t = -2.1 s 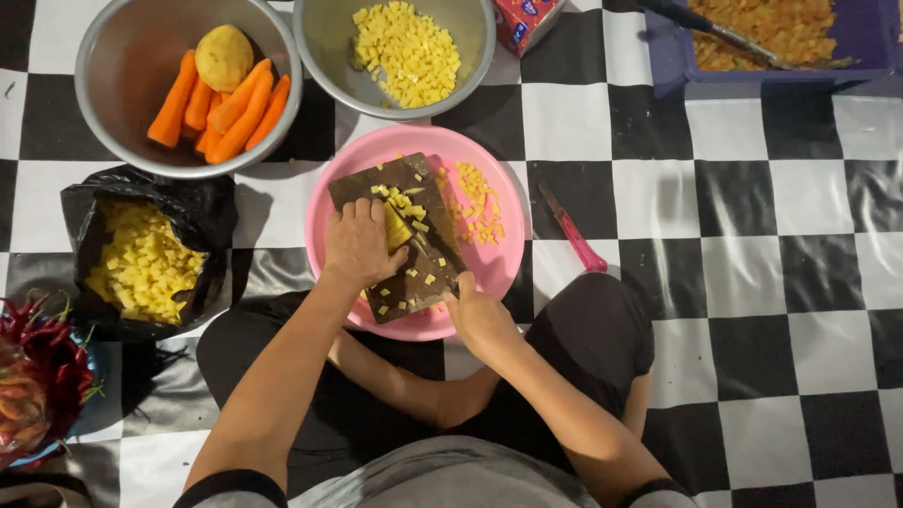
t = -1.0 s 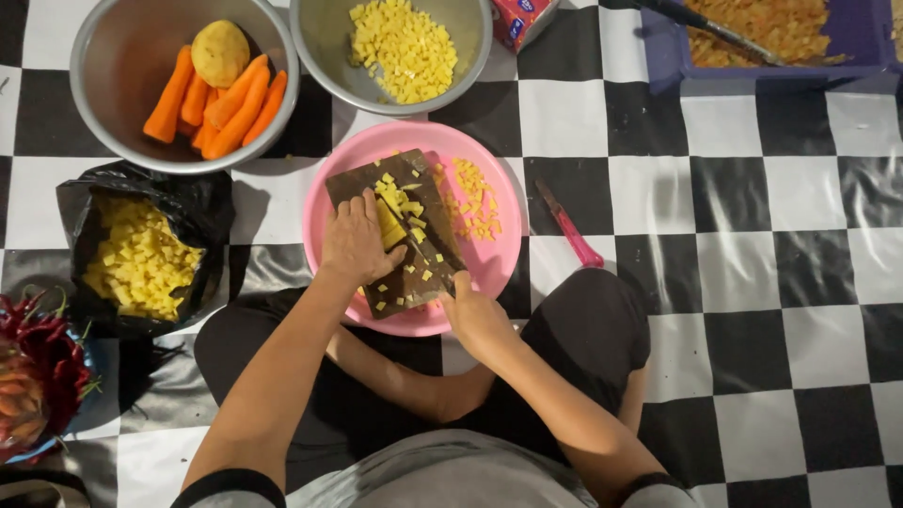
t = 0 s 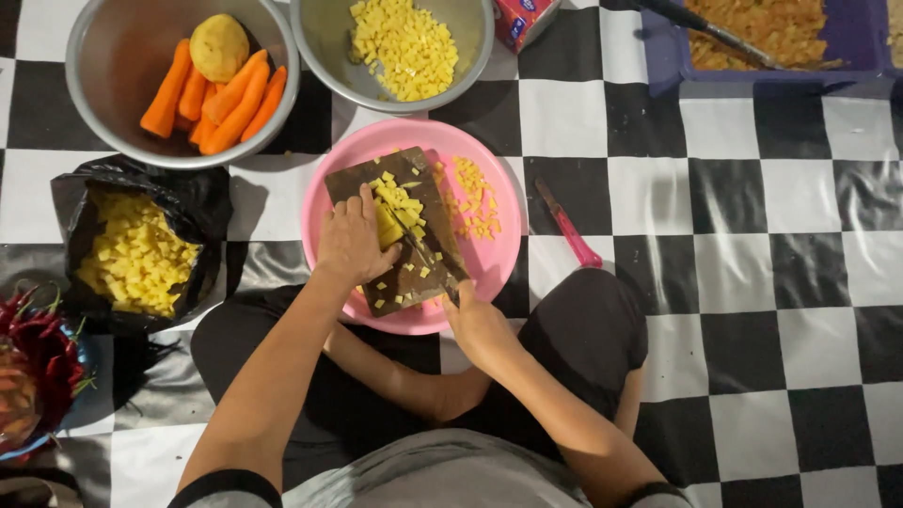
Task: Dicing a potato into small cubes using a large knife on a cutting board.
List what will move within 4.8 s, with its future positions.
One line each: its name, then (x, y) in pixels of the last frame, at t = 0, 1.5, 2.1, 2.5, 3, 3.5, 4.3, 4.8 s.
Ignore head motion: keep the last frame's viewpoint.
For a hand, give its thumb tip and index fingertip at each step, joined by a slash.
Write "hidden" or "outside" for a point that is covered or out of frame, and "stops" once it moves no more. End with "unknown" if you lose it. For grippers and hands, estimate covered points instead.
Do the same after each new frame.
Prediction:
large knife with dark handle: (430, 262) (419, 265) (423, 274) (412, 264) (401, 250) (418, 270) (426, 279) (404, 266)
left hand: (396, 252)/(361, 192) (395, 251)/(364, 205) (390, 249)/(364, 207) (394, 251)/(362, 204) (385, 243)/(362, 205) (389, 248)/(361, 207) (385, 242)/(357, 207) (372, 237)/(360, 210)
right hand: (444, 302)/(459, 300) (432, 301)/(446, 298) (434, 311)/(446, 304) (424, 299)/(440, 297) (414, 279)/(430, 275) (431, 304)/(445, 304) (440, 317)/(454, 312) (414, 295)/(428, 297)

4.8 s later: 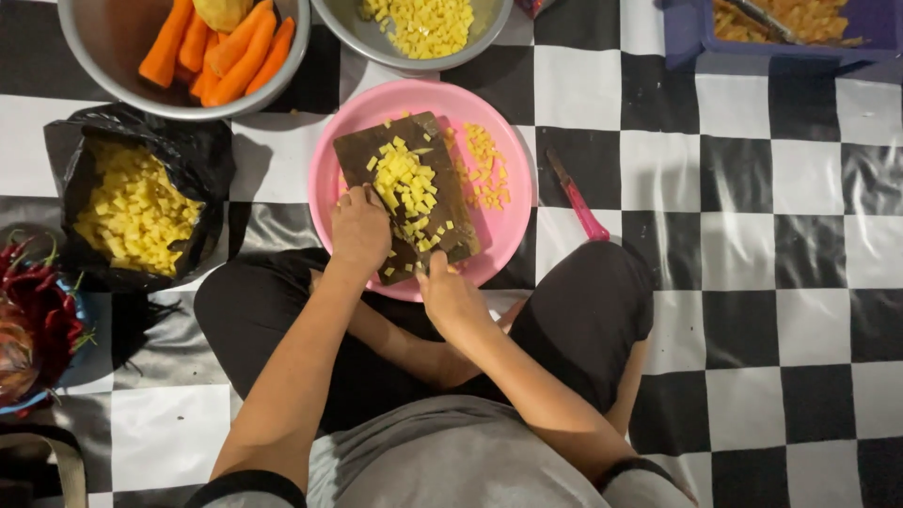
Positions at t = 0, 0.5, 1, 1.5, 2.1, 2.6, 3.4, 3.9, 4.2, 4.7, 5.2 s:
large knife with dark handle: (411, 244) (430, 257) (405, 243) (419, 262) (427, 271) (414, 256) (420, 269) (408, 256) (434, 261) (459, 271) (456, 270)
left hand: (376, 214)/(364, 185) (384, 220)/(362, 186) (373, 221)/(362, 190) (376, 230)/(371, 209) (378, 220)/(362, 222) (355, 220)/(361, 224) (350, 218)/(358, 221) (355, 213)/(359, 219) (354, 196)/(334, 189) (354, 194)/(348, 167) (347, 178)/(337, 151)
right hand: (421, 275)/(434, 277) (442, 295)/(455, 294) (418, 272)/(431, 273) (430, 298)/(444, 296) (441, 307)/(456, 306) (427, 292)/(439, 290) (429, 303)/(442, 301) (424, 291)/(436, 288) (459, 303)/(468, 293) (477, 314)/(483, 291) (459, 297)/(467, 276)

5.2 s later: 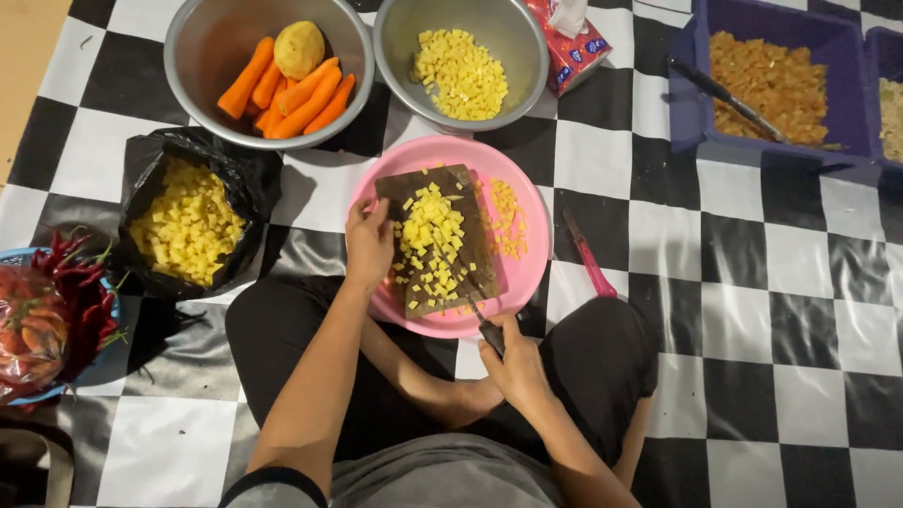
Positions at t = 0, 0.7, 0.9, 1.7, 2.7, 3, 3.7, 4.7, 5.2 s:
large knife with dark handle: (481, 317) (539, 311) (559, 300) (455, 75) (463, 51) (488, 101) (501, 147) (475, 287) (453, 273)
dark wooden cutting board: (436, 240) (410, 267) (390, 174) outside outside outside outside (439, 236) (439, 236)
chopped potato pieces: (432, 231) (398, 252) (378, 158) (492, 32) hidden hidden hidden hidden hidden
peeled yellow potato: (299, 49) (299, 49) (299, 49) (299, 49) (299, 49) (299, 49) (299, 49) (299, 49) outside
left hand: (391, 222)/(388, 198) (342, 241)/(358, 249) (309, 139)/(327, 143) outside outside outside outside (375, 211)/(365, 231) (300, 35)/outside
right hand: (481, 343)/(490, 324) (528, 347)/(538, 329) (547, 332)/(558, 314) (473, 51)/(466, 61) (470, 2)/(459, 17) (496, 88)/(487, 98) (492, 141)/(495, 146) (472, 306)/(473, 302) (459, 307)/(461, 290)

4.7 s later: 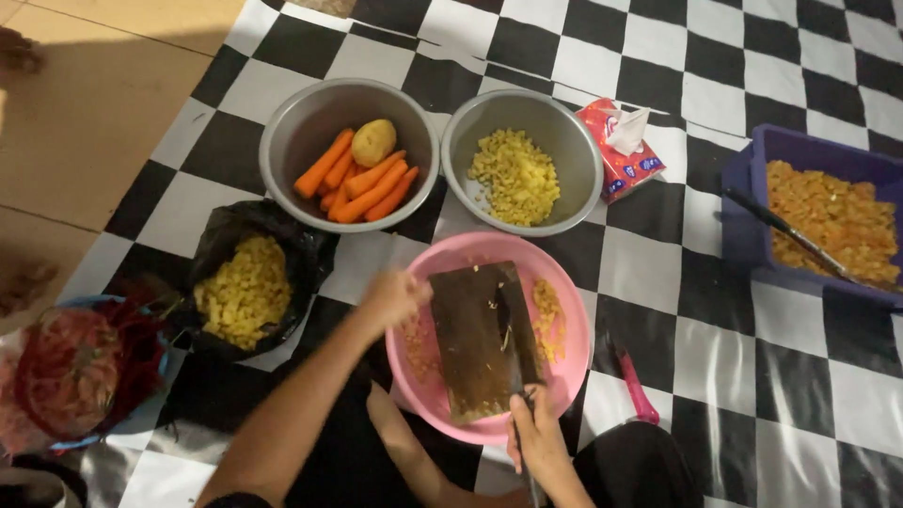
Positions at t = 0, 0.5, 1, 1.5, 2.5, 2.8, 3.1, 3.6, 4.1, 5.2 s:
large knife with dark handle: (519, 381) (494, 362) (491, 353) (512, 365) (503, 379) (496, 388) (489, 386) (483, 354) (506, 392) (494, 404)
peeled yellow potato: (372, 141) (373, 114) (384, 134) (497, 286) (525, 308) (531, 298) (533, 295) (537, 302) (527, 318) (534, 312)
left hand: (425, 293)/(413, 312) (376, 133)/(355, 103) (380, 163)/(357, 143) (489, 316)/(460, 280) (489, 356)/(468, 319) (485, 351)/(470, 318) (485, 352)/(471, 315) (484, 351)/(469, 312) (483, 365)/(459, 322) (481, 362)/(468, 326)
right hand: (516, 401)/(516, 397) (499, 398)/(502, 380) (493, 373)/(496, 366) (507, 394)/(512, 389) (510, 429)/(525, 428) (499, 436)/(517, 436) (493, 432)/(511, 433) (485, 382)/(496, 386) (513, 426)/(517, 440) (500, 452)/(516, 448)

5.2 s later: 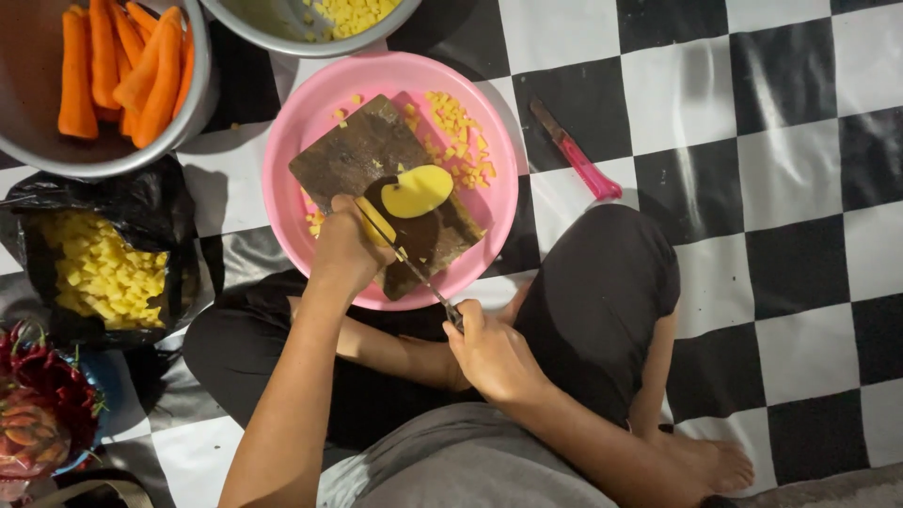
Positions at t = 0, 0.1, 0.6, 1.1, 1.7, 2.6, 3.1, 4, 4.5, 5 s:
large knife with dark handle: (427, 285) (428, 285) (423, 278) (395, 246) (414, 264) (465, 232) (470, 233) (461, 232) (459, 231) (473, 282)
peeled yellow potato: (372, 224) (372, 223) (373, 220) (372, 220) (356, 221) (400, 200) (342, 210) (363, 199) (359, 205) (354, 210)
left hand: (391, 255)/(363, 220) (392, 256)/(363, 220) (385, 256)/(354, 218) (380, 256)/(351, 219) (374, 256)/(333, 218) (391, 226)/(374, 161) (319, 227)/(329, 197) (332, 208)/(377, 176) (339, 230)/(351, 177) (343, 220)/(338, 191)
right hand: (446, 330)/(465, 316) (447, 330)/(465, 316) (433, 313)/(455, 306) (414, 282)/(433, 278) (435, 311)/(448, 299) (468, 264)/(474, 271) (468, 258)/(473, 267) (460, 259)/(468, 264) (459, 260)/(468, 264) (449, 271)/(445, 267)

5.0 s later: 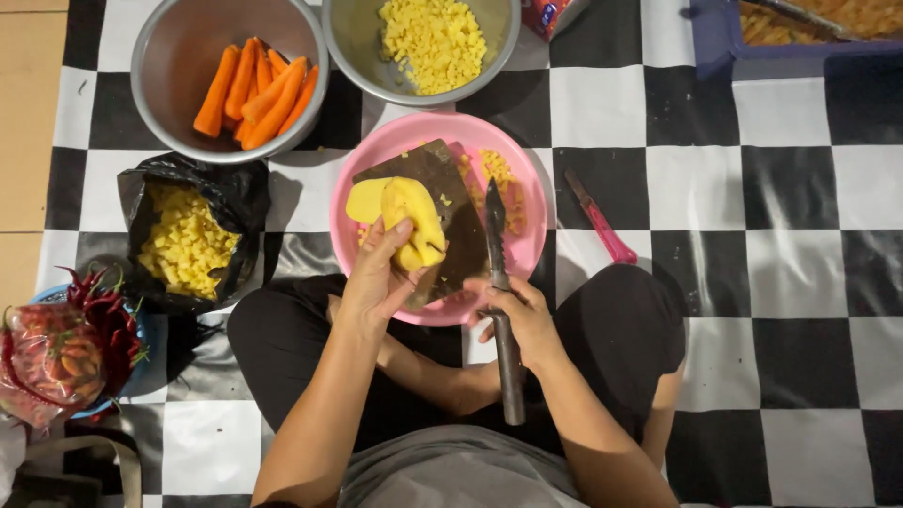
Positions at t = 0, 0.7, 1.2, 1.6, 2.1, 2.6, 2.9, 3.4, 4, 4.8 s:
large knife with dark handle: (502, 299) (464, 352) (458, 372) (453, 366) (459, 329) (454, 316) (450, 299) (443, 296) (461, 309) (429, 318)
peeled yellow potato: (413, 223) (425, 309) (449, 341) (454, 343) (426, 303) (370, 285) (354, 281) (364, 274) (361, 277) (340, 324)
left hand: (404, 227)/(404, 207) (401, 279)/(412, 239) (420, 310)/(433, 271) (419, 311)/(431, 273) (407, 267)/(415, 252) (384, 245)/(397, 237) (380, 242)/(390, 236) (380, 240)/(385, 236) (382, 238)/(389, 233) (348, 245)/(393, 233)
right hand: (484, 285)/(480, 284) (475, 382)/(475, 317) (471, 399)/(473, 359) (476, 394)/(465, 362) (473, 347)/(459, 322) (456, 297)/(442, 265) (453, 296)/(439, 267) (450, 299)/(433, 275) (456, 283)/(443, 246) (412, 305)/(425, 251)

